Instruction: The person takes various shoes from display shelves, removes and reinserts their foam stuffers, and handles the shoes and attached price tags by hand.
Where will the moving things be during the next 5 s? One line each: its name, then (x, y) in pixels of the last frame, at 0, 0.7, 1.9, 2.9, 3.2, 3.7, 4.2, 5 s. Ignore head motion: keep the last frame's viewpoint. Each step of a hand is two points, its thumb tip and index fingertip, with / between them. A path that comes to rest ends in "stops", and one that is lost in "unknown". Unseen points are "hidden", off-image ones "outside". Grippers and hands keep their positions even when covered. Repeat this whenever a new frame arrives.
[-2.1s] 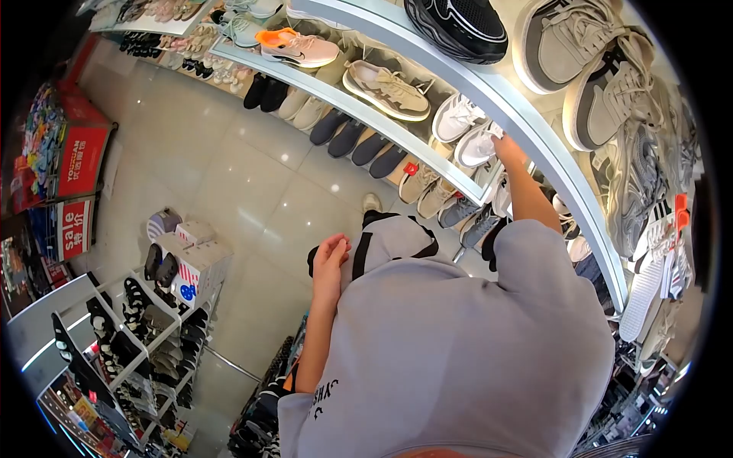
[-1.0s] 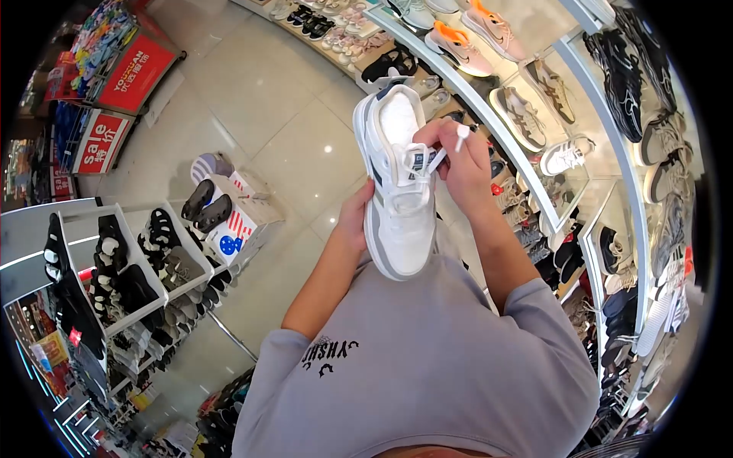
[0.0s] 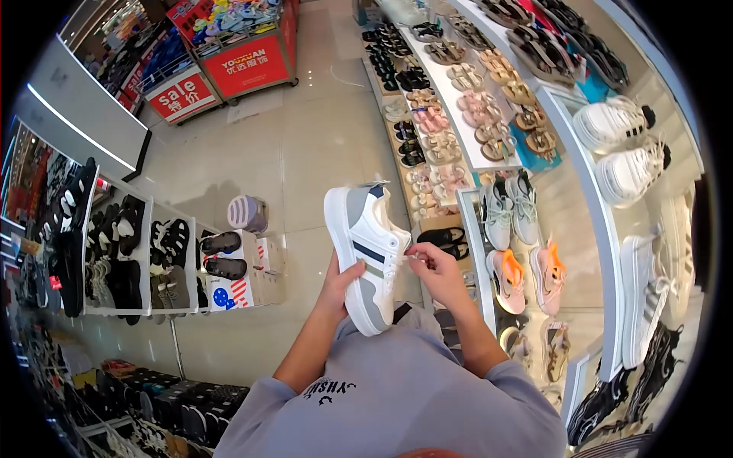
white sneaker with grey and navy stripes: (365, 256) (290, 157) (332, 72) (331, 34) (303, 34) (281, 34) (292, 16) outside
short white foam stuffer block: hidden hidden hidden (351, 23) (325, 18) (319, 22) (320, 7) outside
tapered white foam toe stuffer: hidden hidden hidden hidden hidden (287, 35) (297, 19) outside
left hand: (361, 262)/(356, 239) (281, 148)/(296, 146) (323, 75)/(333, 74) (317, 25)/(330, 32) (289, 24)/(305, 28) (268, 26)/(288, 26) (277, 9)/(297, 13) outside
right hand: (411, 263)/(408, 254) (345, 170)/(359, 171) (347, 60)/(354, 62) (340, 25)/(350, 25) (320, 19)/(331, 18) (324, 14)/(327, 20) (320, 6)/(331, 3) outside

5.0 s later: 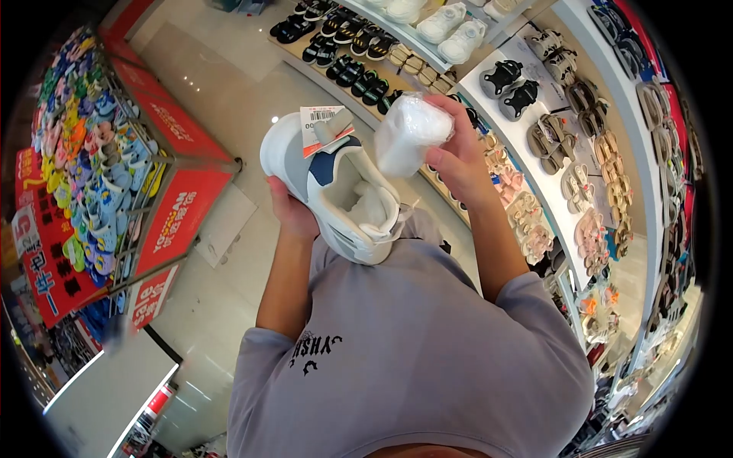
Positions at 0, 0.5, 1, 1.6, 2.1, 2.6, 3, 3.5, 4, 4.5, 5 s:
white sneaker with grey and navy stripes: (333, 187) (234, 131) (279, 170) (328, 285) (400, 400) (444, 418) (515, 403) (545, 388) (540, 390) (544, 401) (556, 419)
short white foam stuffer block: (411, 134) (312, 88) (347, 186) (405, 335) (465, 413) (483, 413) (557, 394) (565, 383) (556, 388) (564, 405) (571, 418)
tapered white foam toe stuffer: (369, 208) (255, 155) (290, 233) (333, 313) (380, 417) (417, 430) hidden hidden hidden (538, 446) (534, 451)
left hand: (256, 178)/(309, 137) (184, 107)/(252, 81) (260, 108)/(313, 129) (305, 220)/(373, 236) (406, 390)/(455, 370) (470, 406)/(476, 402) (539, 399)/(540, 380) (565, 388)/(553, 375) (555, 390)/(545, 384) (565, 394)/(554, 394) (573, 417)/(564, 412)
right hand: (424, 153)/(424, 98) (312, 90)/(335, 57) (341, 190)/(382, 166) (402, 348)/(439, 328) (468, 432)/(482, 420) (487, 429)/(479, 412) (507, 439)/(518, 442) (520, 407)/(522, 399) (529, 409)/(535, 400) outside outside

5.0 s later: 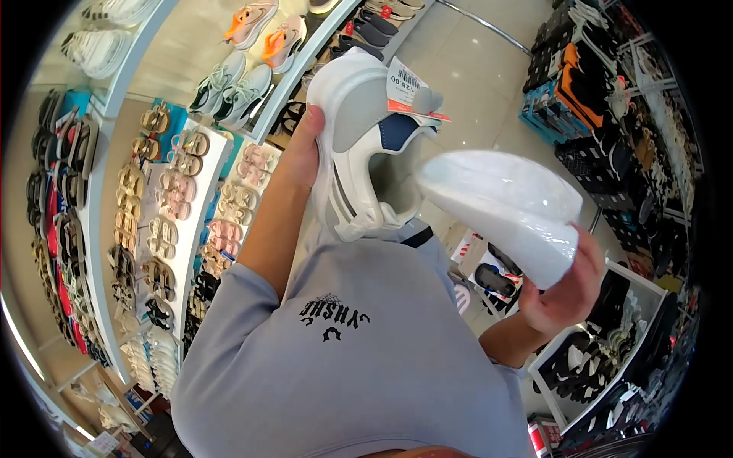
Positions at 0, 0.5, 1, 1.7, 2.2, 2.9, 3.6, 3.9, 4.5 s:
white sneaker with grey and navy stripes: (364, 149) (396, 55) outside outside outside outside outside outside hidden
short white foam stuffer block: (357, 55) hidden hidden outside outside hidden hidden hidden hidden
tapered white foam toe stuffer: (506, 206) (443, 52) outside outside outside hidden hidden hidden hidden
left hand: (305, 102)/(360, 89) (361, 3)/(402, 25) outside outside outside unknown
right hand: (527, 274)/(571, 251) (479, 91)/(452, 33) outside outside unknown

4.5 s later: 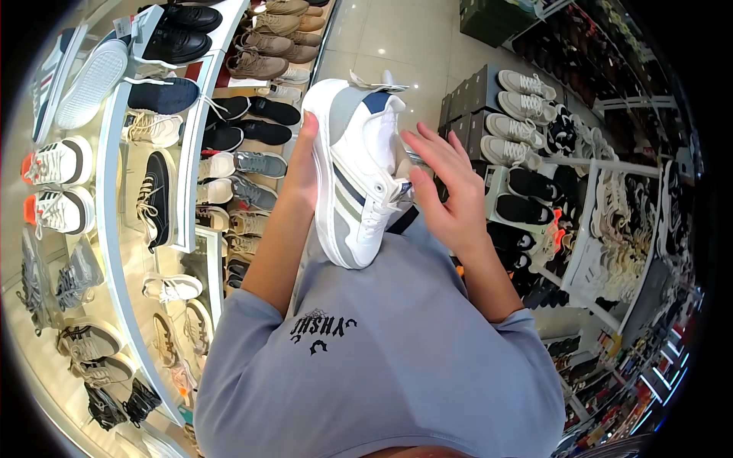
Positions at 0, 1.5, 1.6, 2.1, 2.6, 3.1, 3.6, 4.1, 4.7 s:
white sneaker with grey and navy stripes: (356, 172) outside outside outside outside outside outside outside outside
short white foam stuffer block: (380, 137) outside outside hidden hidden hidden hidden hidden hidden
left hand: (305, 107)/(353, 106) outside outside outside outside outside outside outside (539, 38)/(509, 51)
right hand: (417, 174)/(408, 139) outside outside outside outside outside outside outside outside

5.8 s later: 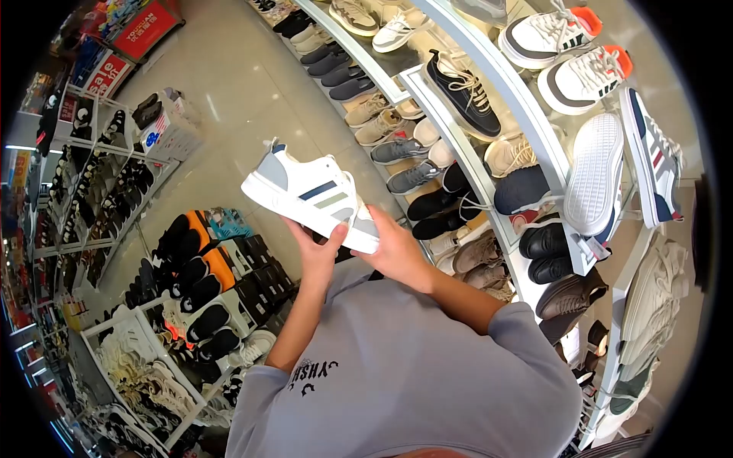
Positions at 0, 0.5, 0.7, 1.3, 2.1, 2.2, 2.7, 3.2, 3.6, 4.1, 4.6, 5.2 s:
white sneaker with grey and navy stripes: (312, 199) (295, 102) (304, 77) (414, 54) (425, 92) (423, 89) (386, 26) stops
black chunky sneaker with silver lines: hidden hidden hidden hidden outside outside outside outside outside (270, 20) (239, 33) (215, 32)
left hand: (345, 225)/(291, 199) (302, 110)/(272, 88) (289, 88)/(284, 71) (241, 82)/(242, 83) (210, 93)/(210, 110) (210, 92)/(209, 106) (207, 55)/(208, 64) (211, 49)/(212, 55) (216, 56)/(220, 60) outside outside outside
right hand: (356, 251)/(367, 206) (291, 133)/(314, 120) (281, 99)/(303, 95) (375, 47)/(397, 56) (395, 76)/(409, 87) (388, 75)/(399, 86) (308, 21)/(324, 30) outside outside outside outside outside

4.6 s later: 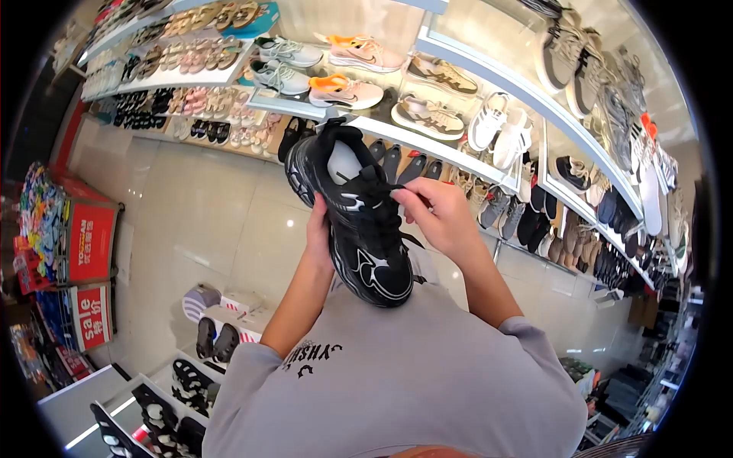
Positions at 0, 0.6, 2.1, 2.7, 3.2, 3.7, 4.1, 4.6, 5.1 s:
black chunky sneaker with silver lines: (352, 212) (280, 222) (227, 201) (206, 206) (147, 188) (136, 184) (113, 205) (103, 238) (95, 230)
left hand: (311, 190)/(361, 182) (216, 207)/(244, 181) (142, 193)/(159, 178) (108, 212)/(125, 199) (77, 179)/(89, 170) (73, 174)/(81, 170) (58, 200)/(64, 194) (56, 234)/(62, 227) (56, 217)/(62, 214)
right hand: (398, 199)/(397, 193) (362, 139)/(351, 132) (155, 165)/(153, 161) (114, 199)/(119, 188) (82, 158)/(83, 149) (71, 153)/(72, 152) (56, 182)/(56, 182) (50, 218)/(53, 220) (52, 175)/(54, 177)

